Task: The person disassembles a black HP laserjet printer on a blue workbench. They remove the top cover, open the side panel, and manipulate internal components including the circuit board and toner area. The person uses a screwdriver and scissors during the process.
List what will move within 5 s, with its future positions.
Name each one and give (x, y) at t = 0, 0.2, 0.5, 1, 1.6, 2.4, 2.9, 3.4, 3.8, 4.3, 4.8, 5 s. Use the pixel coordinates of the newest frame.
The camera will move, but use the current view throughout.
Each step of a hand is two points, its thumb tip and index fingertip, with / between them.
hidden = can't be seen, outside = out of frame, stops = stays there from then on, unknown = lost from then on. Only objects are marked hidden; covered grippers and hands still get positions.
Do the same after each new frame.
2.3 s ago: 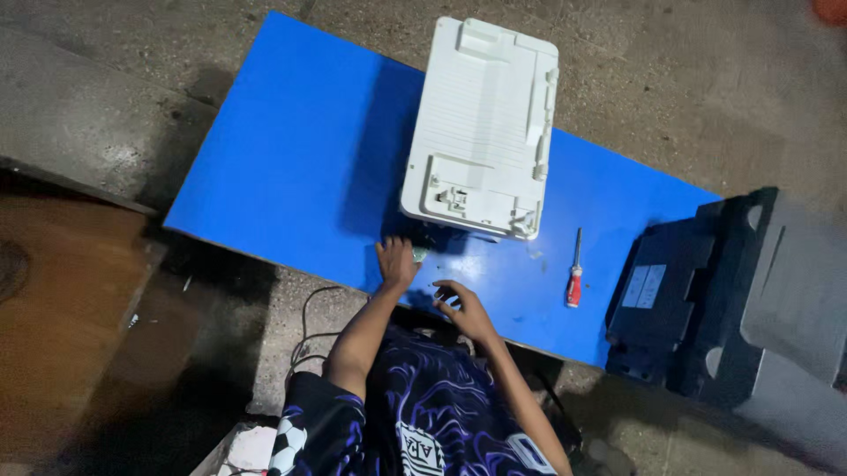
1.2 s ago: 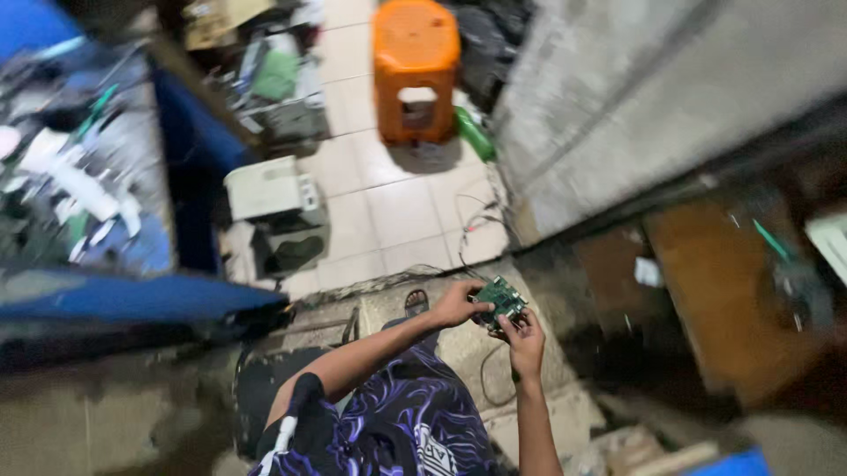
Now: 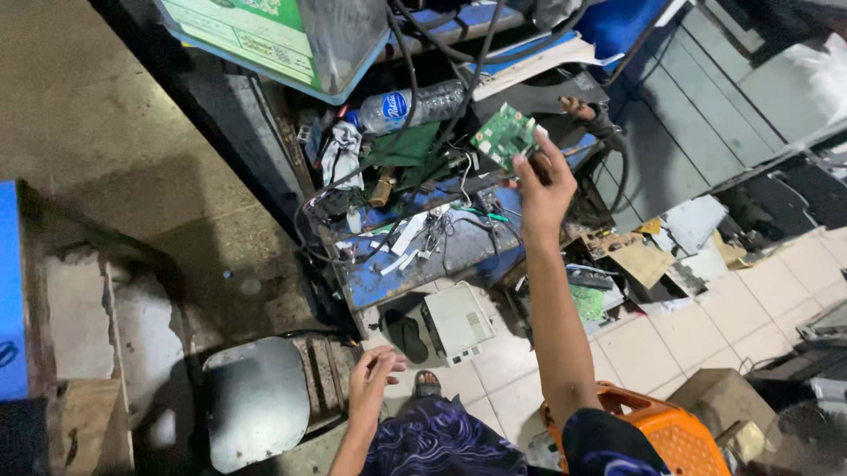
small green circuit board: (506, 136) (491, 88) hidden hidden hidden hidden hidden hidden hidden hidden hidden hidden
left hand: (389, 359)/(392, 351) (389, 366)/(390, 359) (389, 372)/(390, 362) (343, 404)/(340, 391) outside outside outside outside outside outside outside outside
right hand: (518, 160)/(531, 140) (494, 99)/(497, 91) (489, 80)/(509, 47) (402, 280)/(394, 279) outside outside (32, 414)/(15, 412) outside outside outside outside outside

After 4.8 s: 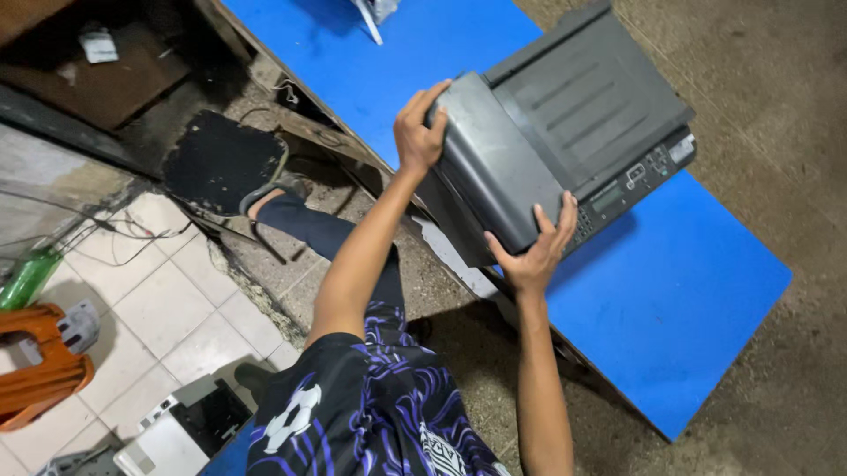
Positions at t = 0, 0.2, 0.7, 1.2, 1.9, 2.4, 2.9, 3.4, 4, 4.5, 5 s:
black laser printer: (549, 139) (551, 145) (559, 153) (601, 168) (602, 167) (594, 177) (594, 188) (607, 221) (585, 229) stops
left hand: (443, 107)/(446, 80) (440, 107)/(444, 82) (445, 133)/(449, 108) (468, 251)/(470, 185) (477, 196)/(470, 188) (484, 198)/(494, 203) (476, 222)/(477, 217) (509, 283)/(505, 265) (435, 267)/(433, 257) (450, 220)/(455, 216) (402, 287)/(414, 288)
right hand: (488, 232)/(538, 206) (488, 232)/(538, 206) (484, 236)/(537, 234) (601, 277)/(686, 268) (663, 267)/(696, 258) (629, 275)/(629, 280) (614, 306)/(617, 306) (697, 323)/(720, 312) (427, 258)/(448, 245) (459, 214)/(480, 214) (417, 302)/(429, 300)

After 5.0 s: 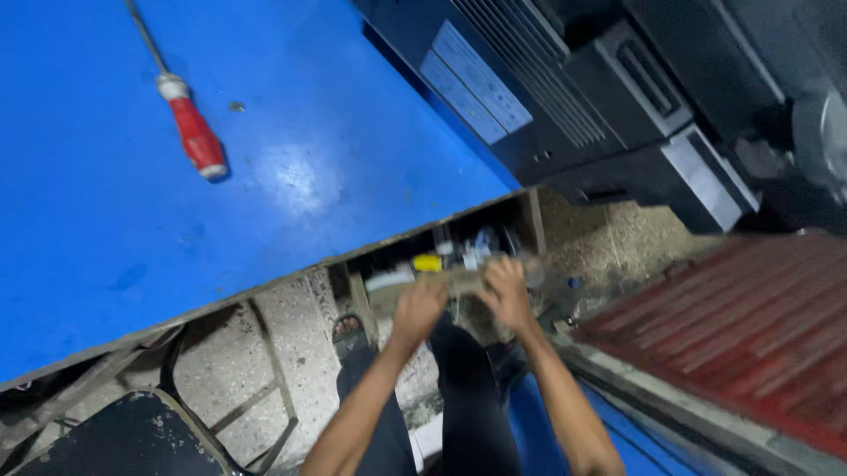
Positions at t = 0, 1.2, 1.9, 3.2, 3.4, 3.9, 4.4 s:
wooden tool drawer: (443, 271) (438, 288) (436, 295) hidden hidden hidden hidden
thin green-handled screwdriver: hidden hidden hidden (513, 282) (511, 253) (510, 203) (524, 204)
left hand: (439, 300)/(448, 283) (430, 335)/(439, 327) (423, 338)/(436, 322) (487, 260)/(487, 258) (525, 211)/(531, 201) (533, 185)/(523, 183) (498, 221)/(516, 214)
right hand: (472, 290)/(480, 274) (437, 257)/(436, 235) (484, 281)/(478, 270) (506, 310)/(521, 274) (504, 289)/(512, 246) (463, 189)/(494, 159) (493, 196)/(521, 161)

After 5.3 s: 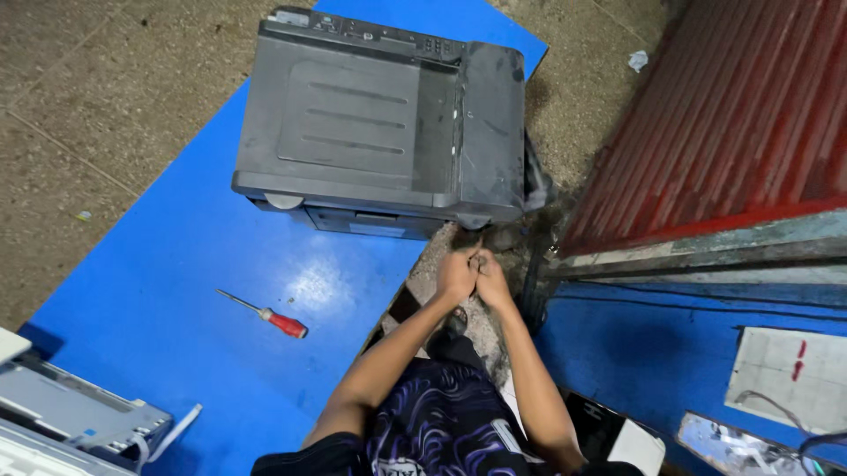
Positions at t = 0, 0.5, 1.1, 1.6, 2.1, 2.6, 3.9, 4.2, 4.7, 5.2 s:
black laser printer: (384, 126) (367, 126) (384, 126) (384, 126) (384, 126) (372, 141) (381, 125) (376, 120) (343, 127) (291, 83)
black plastic side panel: (536, 172) (527, 154) (511, 72) (472, 31) (452, 46) stops
thin green-handled screwdriver: (476, 251) hidden hidden hidden hidden (461, 53) stops
left hand: (476, 255)/(480, 240) (518, 253)/(494, 224) (533, 139)/(528, 115) (524, 196)/(507, 178) (473, 242)/(460, 237) (360, 263)/(337, 258) (355, 255)/(358, 231) (343, 248)/(351, 228) (288, 251)/(253, 272) (228, 26)/(123, 34)
right hand: (465, 254)/(464, 244) (573, 185)/(565, 183) (536, 99)/(547, 100) (512, 41)/(512, 48) (475, 78)/(475, 64) (425, 84)/(409, 103) (433, 90)/(415, 109) (428, 70)/(404, 96) (404, 75)/(396, 104) (365, 28)/(337, 48)

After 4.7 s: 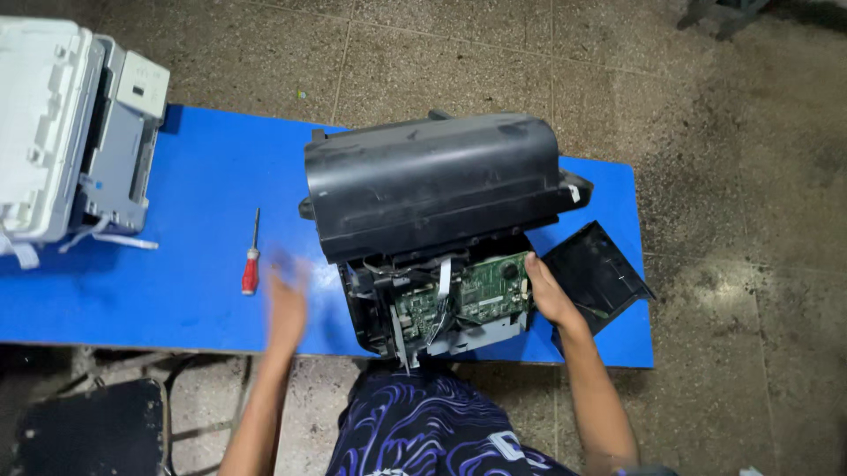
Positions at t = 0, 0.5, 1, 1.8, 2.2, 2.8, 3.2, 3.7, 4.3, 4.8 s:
black laser printer: (437, 235) (419, 180) (426, 167) (427, 168) (427, 168) (436, 168) (461, 166) (430, 155) (428, 94) outside
left hand: (294, 253)/(273, 236) (433, 116)/(383, 62) (430, 105)/(380, 56) (429, 102)/(381, 46) (431, 103)/(383, 45) (437, 106)/(390, 48) (437, 140)/(398, 39) (429, 156)/(413, 16) (423, 109)/outside (418, 22)/outside
right hand: (531, 256)/(508, 263) (531, 204)/(506, 193) (521, 241)/(516, 220) (519, 240)/(514, 219) (520, 240)/(514, 220) (520, 245)/(517, 225) (523, 246)/(520, 226) (519, 248)/(515, 219) (507, 213)/(504, 180) (442, 158)/(451, 131)

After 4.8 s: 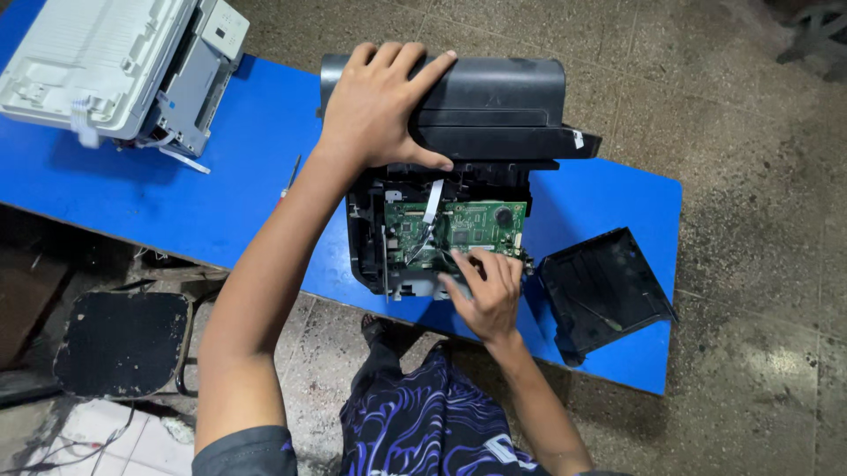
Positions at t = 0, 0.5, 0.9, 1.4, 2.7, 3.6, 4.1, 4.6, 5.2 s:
black laser printer: (447, 176) (471, 84) (432, 7) (289, 115) (317, 68) (344, 82) (364, 67) (372, 64) (361, 65)
left hand: (444, 175)/(446, 53) (469, 79)/outside outside (302, 109)/outside (335, 71)/outside (359, 83)/outside (379, 72)/outside (393, 74)/outside (377, 69)/outside
right hand: (451, 276)/(462, 256) (512, 198)/(517, 189) (460, 69)/(467, 50) (311, 160)/(305, 137) (324, 111)/(315, 102) (359, 146)/(362, 125) (383, 140)/(382, 126) (394, 142)/(395, 130) (382, 138)/(383, 124)

